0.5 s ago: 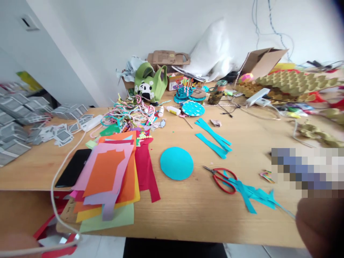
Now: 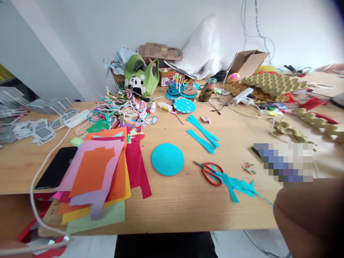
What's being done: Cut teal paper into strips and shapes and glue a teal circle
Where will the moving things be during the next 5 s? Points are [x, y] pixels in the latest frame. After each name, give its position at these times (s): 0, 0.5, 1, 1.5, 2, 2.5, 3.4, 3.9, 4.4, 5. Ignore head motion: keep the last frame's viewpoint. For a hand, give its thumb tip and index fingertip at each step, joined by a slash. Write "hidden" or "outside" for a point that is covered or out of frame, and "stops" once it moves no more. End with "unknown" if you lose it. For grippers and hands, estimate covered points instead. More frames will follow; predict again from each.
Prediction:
translucent gray pen: hidden [219, 144] [193, 143] [184, 150] [184, 150] [191, 150] hidden hidden hidden [188, 149]

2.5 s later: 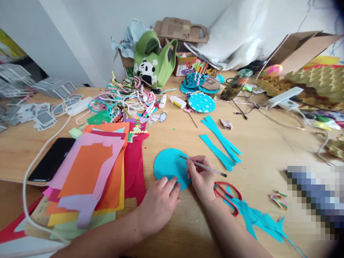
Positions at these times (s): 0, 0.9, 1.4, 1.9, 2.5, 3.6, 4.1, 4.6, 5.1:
translucent gray pen: [203, 166] hidden hidden hidden [199, 164] [194, 168] stops
left hand: [178, 198]/[180, 185] [175, 195]/[178, 185] [175, 195]/[178, 184] [175, 194]/[178, 184] [173, 192]/[177, 184] [170, 194]/[174, 180] [172, 195]/[173, 179] stops

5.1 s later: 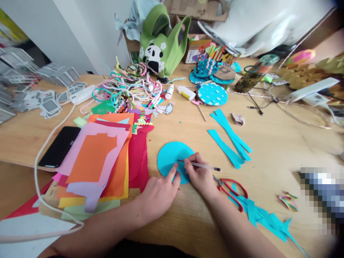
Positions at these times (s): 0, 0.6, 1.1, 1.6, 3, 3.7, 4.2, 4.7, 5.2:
plain teal paper circle: [176, 163] [176, 163] [178, 163] [181, 156] [175, 171] [175, 168] stops
translucent gray pen: [199, 165] [208, 166] [206, 160] [226, 170] [211, 161] [201, 164] [199, 165] stops
left hand: [176, 190]/[178, 173] [176, 189]/[178, 175] [169, 168]/[169, 150] [158, 153]/[154, 143] [176, 171]/[170, 158] [178, 187]/[183, 171] [177, 189]/[181, 169] stops
right hand: [185, 160]/[187, 165] [196, 157]/[196, 159] [201, 152]/[198, 147] [222, 154]/[216, 148] [204, 152]/[201, 149] [183, 161]/[188, 163] [184, 161]/[187, 166] stops

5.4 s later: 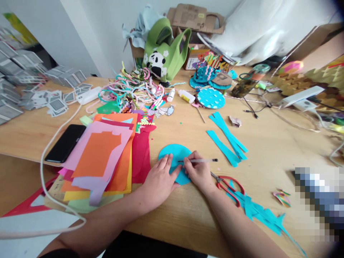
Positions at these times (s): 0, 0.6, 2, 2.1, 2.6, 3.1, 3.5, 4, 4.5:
plain teal paper circle: [176, 164] [176, 164] [179, 165] [179, 165] [176, 153] [178, 154] [179, 160] stops
translucent gray pen: [198, 161] [198, 161] [211, 160] [213, 161] [221, 163] [221, 163] [215, 163] [200, 160] [198, 159]
left hand: [179, 185]/[182, 165] [179, 185]/[181, 165] [169, 159]/[168, 146] [167, 156]/[167, 146] [153, 142]/[154, 138] [157, 145]/[160, 144] [170, 159]/[174, 154] [177, 174]/[183, 163] [178, 174]/[183, 163]
right hand: [184, 158]/[187, 164] [184, 158]/[187, 164] [203, 150]/[201, 145] [205, 149]/[202, 146] [217, 153]/[213, 148] [214, 153]/[211, 147] [201, 153]/[199, 152] [185, 155]/[186, 159] [184, 155]/[185, 160]

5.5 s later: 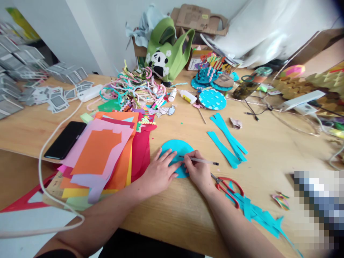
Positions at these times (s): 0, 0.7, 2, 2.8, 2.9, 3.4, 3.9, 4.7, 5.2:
translucent gray pen: [198, 160] [198, 160] [232, 149] [228, 147] [224, 145] [185, 140] [204, 146] [192, 149] [196, 147]
bunch of teal paper strips: hidden hidden [219, 143] [221, 145] [216, 143] [176, 140] [177, 142] stops
single teal paper strip: hidden hidden hidden hidden hidden hidden [194, 141] [187, 148] [183, 146]
right hand: [184, 155]/[186, 160] [185, 155]/[185, 160] [223, 150]/[227, 144] [223, 151]/[222, 143] [216, 148]/[216, 140] [181, 142]/[182, 136] [193, 146]/[196, 143] [186, 149]/[187, 146] [187, 143]/[192, 141]

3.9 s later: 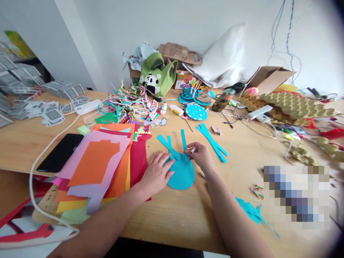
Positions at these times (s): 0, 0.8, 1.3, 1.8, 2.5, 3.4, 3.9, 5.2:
translucent gray pen: [193, 150] [184, 153] [187, 151] [186, 154] [208, 153] [178, 153] [178, 145] [191, 150]
bunch of teal paper strips: [171, 148] [171, 150] [173, 148] [173, 149] [174, 149] [173, 147] [173, 146] [179, 151]
single teal paper strip: [184, 143] [180, 148] [177, 146] [176, 147] [201, 147] stops
right hand: [185, 150]/[187, 148] [179, 154]/[180, 151] [179, 148]/[183, 146] [177, 151]/[180, 149] [206, 153]/[203, 153] [178, 155]/[177, 151] [174, 148]/[177, 144] [183, 148]/[187, 147]

